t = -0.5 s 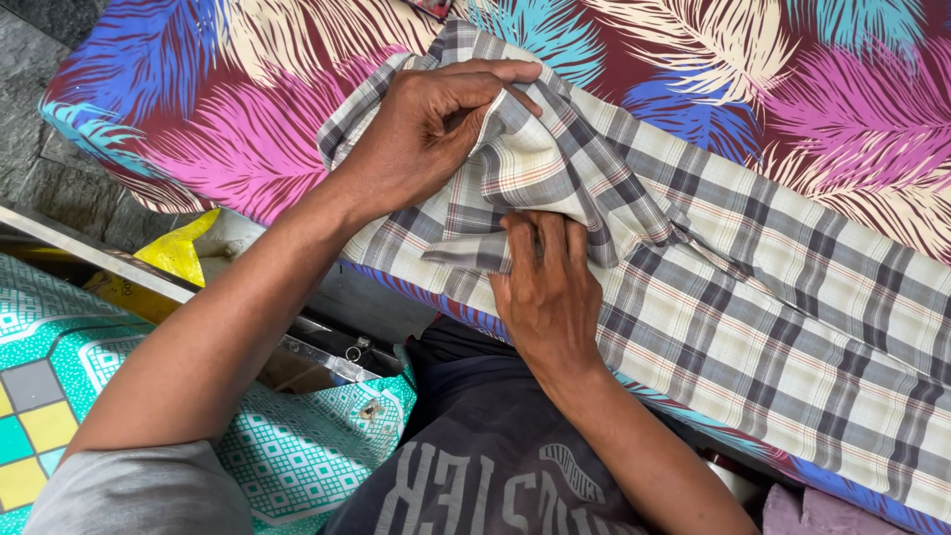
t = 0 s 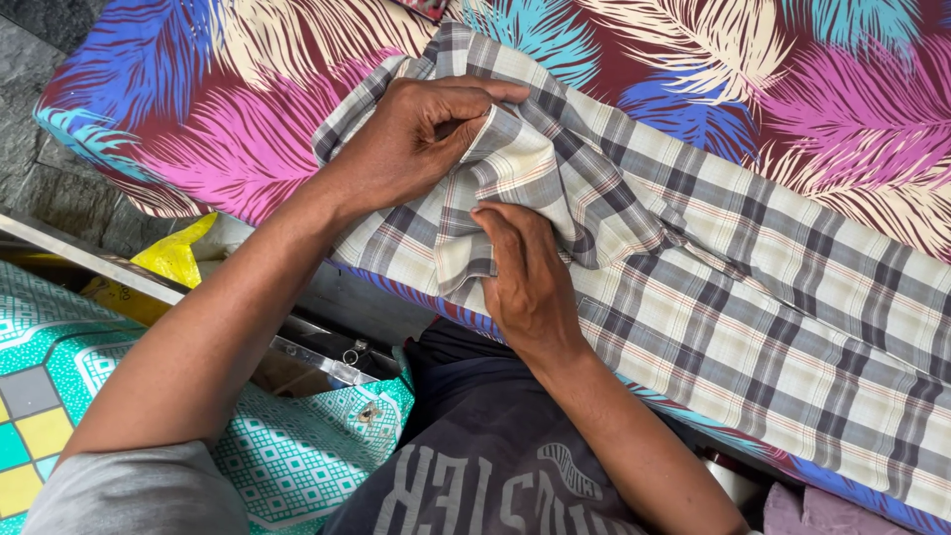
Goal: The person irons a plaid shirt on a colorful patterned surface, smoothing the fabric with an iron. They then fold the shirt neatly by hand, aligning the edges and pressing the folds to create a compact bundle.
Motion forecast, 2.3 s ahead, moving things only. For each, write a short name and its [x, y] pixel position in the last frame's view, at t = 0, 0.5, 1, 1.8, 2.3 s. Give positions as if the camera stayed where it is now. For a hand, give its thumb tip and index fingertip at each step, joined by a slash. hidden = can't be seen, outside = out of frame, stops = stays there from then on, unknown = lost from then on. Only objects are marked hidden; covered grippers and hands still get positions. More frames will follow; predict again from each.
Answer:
left hand: [487, 115]/[460, 146] [466, 124]/[450, 150] [469, 129]/[467, 148] [474, 289]/[444, 247] [431, 261]/[445, 251]
right hand: [519, 248]/[477, 214] [480, 262]/[461, 246] [519, 268]/[504, 250] [512, 258]/[507, 258] [557, 272]/[535, 255]

